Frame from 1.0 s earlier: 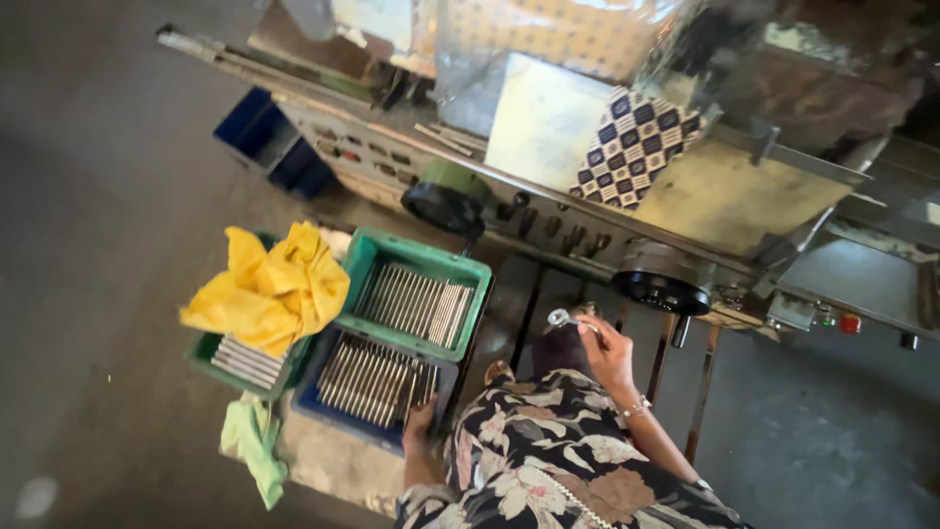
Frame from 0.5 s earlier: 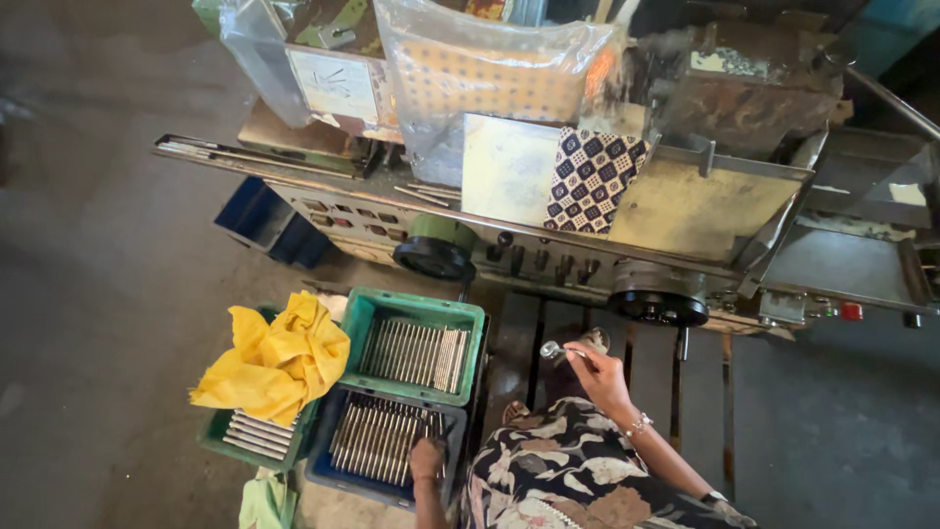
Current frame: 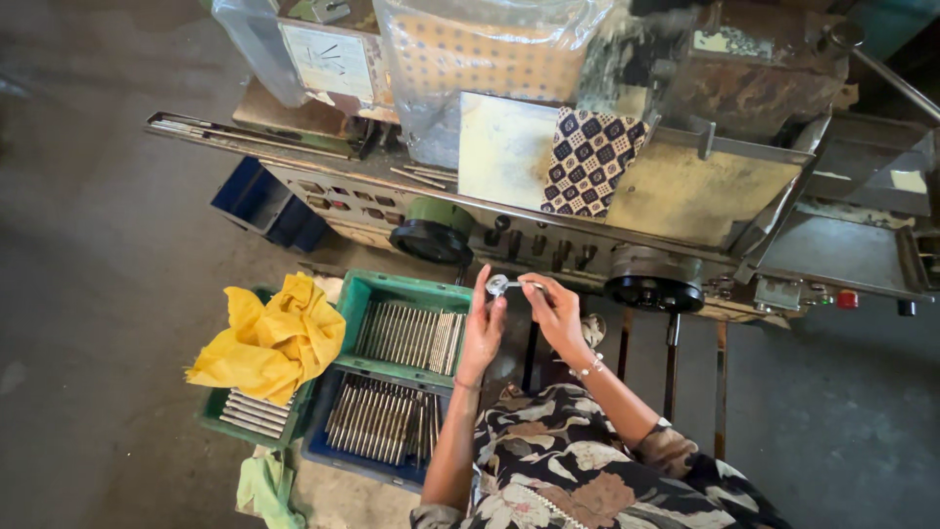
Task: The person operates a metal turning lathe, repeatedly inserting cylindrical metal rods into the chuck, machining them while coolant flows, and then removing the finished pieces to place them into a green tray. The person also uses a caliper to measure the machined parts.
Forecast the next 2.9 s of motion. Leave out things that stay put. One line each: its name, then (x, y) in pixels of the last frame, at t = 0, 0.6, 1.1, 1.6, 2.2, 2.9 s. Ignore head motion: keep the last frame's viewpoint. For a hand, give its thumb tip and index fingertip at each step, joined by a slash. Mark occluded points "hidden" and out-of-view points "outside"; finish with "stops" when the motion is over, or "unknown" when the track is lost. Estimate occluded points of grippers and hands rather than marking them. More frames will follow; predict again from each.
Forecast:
metal ring clamp with screw stem (lathe dog): (501, 285) (502, 312) (504, 304) (512, 302) (512, 303) (503, 334)
cylindrical steel rod: (489, 301) (493, 318) (496, 310) (504, 308) (504, 305) (485, 378)
left hand: (496, 303)/(488, 277) (520, 316)/(504, 300) (527, 302)/(517, 304) (533, 299)/(525, 297) (535, 298)/(525, 304) (493, 318)/(496, 323)
right hand: (528, 291)/(524, 284) (536, 285)/(530, 316) (530, 327)/(546, 306) (541, 322)/(556, 310) (558, 345)/(566, 348) (506, 349)/(527, 346)

